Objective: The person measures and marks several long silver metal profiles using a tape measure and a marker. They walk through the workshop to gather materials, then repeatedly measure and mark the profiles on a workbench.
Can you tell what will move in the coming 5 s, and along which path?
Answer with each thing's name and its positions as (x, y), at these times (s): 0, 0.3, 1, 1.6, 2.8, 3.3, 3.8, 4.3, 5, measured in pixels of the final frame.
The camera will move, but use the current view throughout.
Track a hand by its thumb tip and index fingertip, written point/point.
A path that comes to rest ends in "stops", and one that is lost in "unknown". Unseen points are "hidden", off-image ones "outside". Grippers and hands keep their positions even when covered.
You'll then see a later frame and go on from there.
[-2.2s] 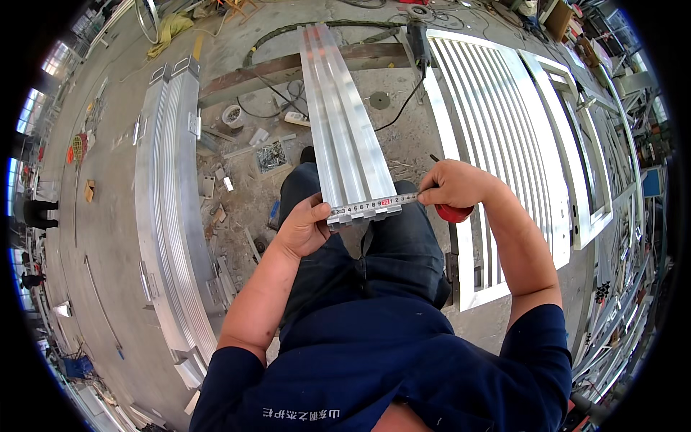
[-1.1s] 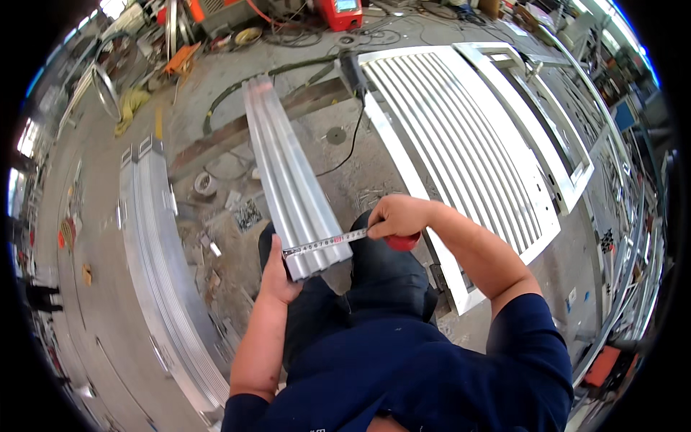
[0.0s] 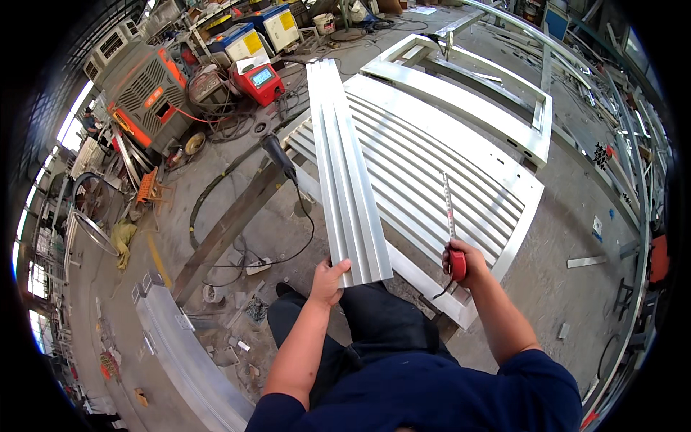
red tape measure: (457, 265) (467, 270) (459, 252) (337, 332) (191, 343) (164, 350) (156, 237) (150, 200) (181, 124)
ribbed silver metal profile: (345, 173) (353, 173) (371, 162) stops
left hand: (348, 262)/(347, 251) (361, 253)/(360, 245) (367, 286)/(357, 279) (314, 310)/(324, 311) (180, 317)/(186, 323) (160, 327)/(162, 335) (165, 221)/(162, 230) (159, 190)/(156, 195) (189, 115)/(188, 121)
right hand: (452, 241)/(449, 248) (464, 247)/(460, 255) (451, 232)/(448, 239) (338, 317)/(339, 316) (379, 274)/(392, 277) (324, 192)/(332, 202) (333, 211)/(341, 225) (235, 138)/(242, 151) (274, 114)/(277, 122)

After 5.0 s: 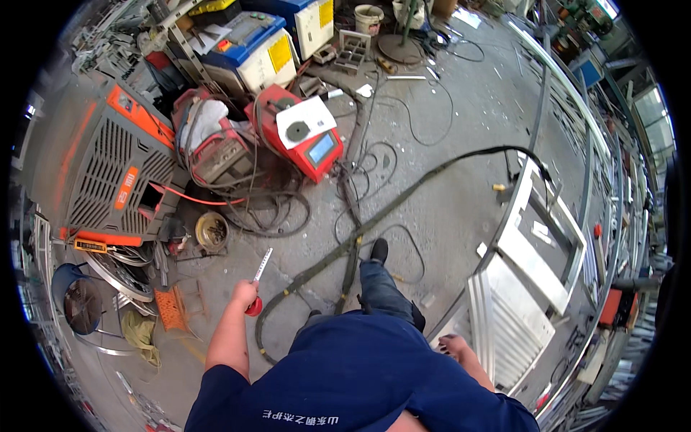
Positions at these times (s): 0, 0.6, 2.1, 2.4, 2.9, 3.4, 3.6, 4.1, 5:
red tape measure: (254, 307) (293, 267) (426, 173) (422, 175) (438, 128) (450, 87) (454, 72) (460, 82) (455, 151)
left hand: (258, 285)/(258, 292) (296, 251)/(291, 257) (407, 166)/(414, 172) (399, 168)/(408, 171) (415, 137)/(420, 144) (440, 88)/(450, 93) (436, 79)/(444, 82) (447, 89)/(452, 90) (452, 163)/(455, 159)
right hand: (442, 338)/(440, 339) (501, 173)/(498, 176) (400, 48)/(403, 52) (402, 45)/(404, 47) (323, 7)/(327, 7) (296, 3)/(298, 5) (297, 5)/(299, 7) (327, 33)/(329, 30) (177, 174)/(182, 181)

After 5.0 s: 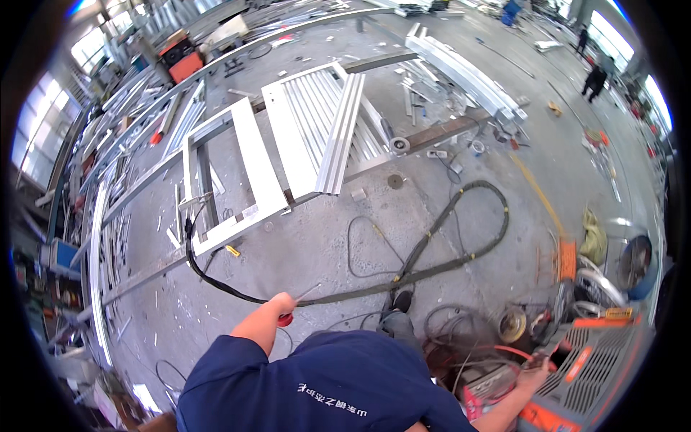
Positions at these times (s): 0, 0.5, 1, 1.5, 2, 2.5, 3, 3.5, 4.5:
red tape measure: (284, 319) (317, 301) (360, 191) (432, 147) (483, 144) (534, 111) (538, 123) (527, 81) (485, 49)
left hand: (295, 309)/(287, 311) (327, 286)/(319, 294) (378, 185)/(371, 191) (444, 147)/(437, 149) (491, 147)/(485, 147) (538, 109)/(534, 111) (536, 120)/(536, 123) (524, 74)/(522, 78) (478, 45)/(480, 48)
right hand: (551, 355)/(547, 351) (558, 215)/(552, 218) (527, 292)/(522, 300) (533, 270)/(527, 277) (591, 199)/(590, 203) (585, 195)/(584, 198) (593, 120)/(593, 123) (575, 110)/(576, 114) (507, 38)/(508, 40)

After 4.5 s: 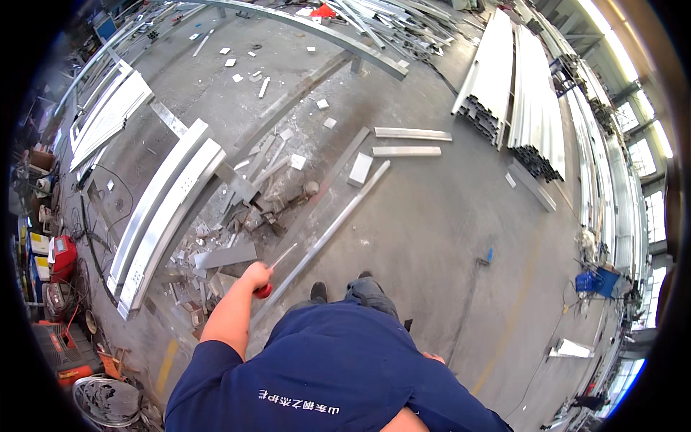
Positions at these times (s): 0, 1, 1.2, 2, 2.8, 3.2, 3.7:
red tape measure: (262, 289) (261, 153) (257, 104) (225, 80) (193, 83) (163, 59) (158, 50)
left hand: (271, 272)/(267, 277) (259, 138)/(257, 147) (255, 91)/(255, 100) (217, 75)/(219, 82) (189, 81)/(190, 85) (163, 56)/(163, 60) (162, 46)/(159, 51)
right hand: (424, 354)/(424, 355) (402, 98)/(406, 103) (400, 83)/(403, 89) (285, 21)/(288, 24) (258, 12)/(261, 14) (248, 14)/(251, 16) (208, 1)/(211, 3)

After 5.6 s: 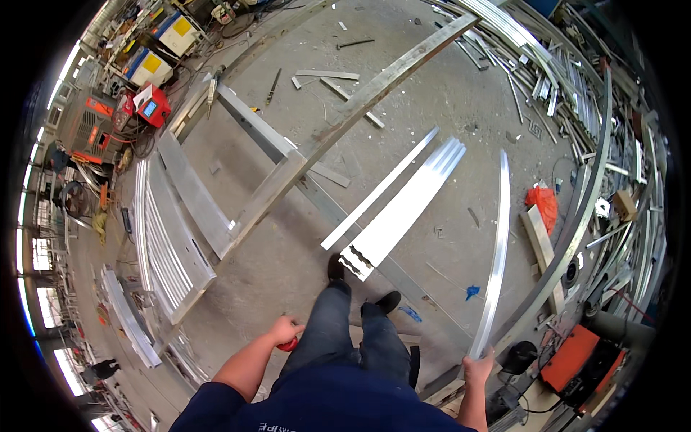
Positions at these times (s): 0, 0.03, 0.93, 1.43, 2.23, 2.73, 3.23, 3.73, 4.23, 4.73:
red tape measure: (287, 343) (285, 342) (311, 236) (318, 214) (318, 179) (312, 245) (298, 254) (333, 268) (371, 269) (355, 275)
ribbed silver metal profile: (498, 254) (499, 249) (327, 161) (327, 160) (313, 134) stops
ribbed silver metal profile: (410, 205) (410, 205) (410, 205) (410, 205) (410, 205) (410, 205) (413, 203) (441, 208) (444, 216) (425, 177)
thin marker pen: hidden hidden hidden hidden (396, 204) (332, 234) (309, 247) hidden hidden hidden
left hand: (302, 328)/(294, 328) (298, 326)/(291, 326) (325, 213)/(341, 215) (332, 195)/(333, 200) (325, 156)/(328, 165) (325, 216)/(341, 229) (313, 232)/(320, 244) (360, 252)/(358, 264) (401, 255)/(393, 265) (385, 263)/(383, 266)
right hand: (467, 358)/(486, 343) (467, 356)/(487, 341) (349, 230)/(352, 232) (365, 214)/(368, 219) (388, 199)/(397, 204) (331, 239)/(332, 233) (364, 243)/(402, 245) (439, 248)/(426, 242) (428, 256)/(428, 254) (422, 262)/(431, 250)

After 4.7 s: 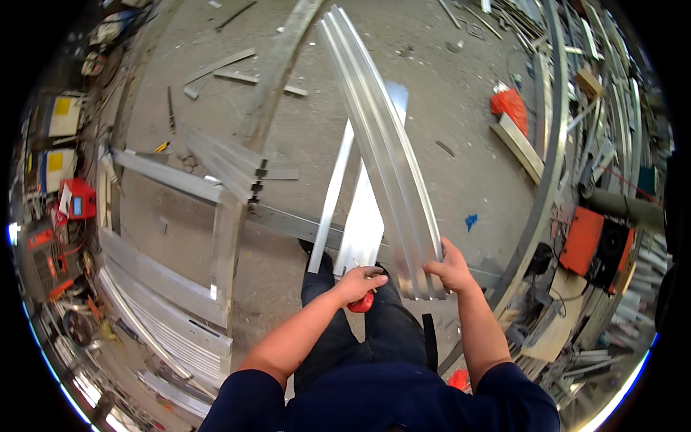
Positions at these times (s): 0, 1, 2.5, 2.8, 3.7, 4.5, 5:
red tape measure: (361, 301) (335, 298) (304, 319) (315, 319) (330, 319) (312, 319) (304, 320)
ribbed silver metal profile: (387, 157) (286, 138) (237, 130) stops
ribbed silver metal profile: (364, 216) (364, 216) (379, 176) (387, 188) (423, 194) (310, 125) (267, 82)
thin marker pen: hidden hidden (299, 293) (316, 295) (329, 292) (306, 290) (295, 292)
left hand: (385, 278)/(382, 273) (348, 269)/(349, 265) (315, 293)/(319, 293) (331, 294)/(333, 294) (348, 296)/(346, 296) (324, 293)/(327, 294) (310, 293)/(318, 295)
right hand: (425, 266)/(428, 242) (353, 208)/(357, 180) (346, 252)/(386, 238) (376, 252)/(382, 239) (426, 282)/(425, 267) (377, 193)/(377, 173) (333, 118)/(338, 99)

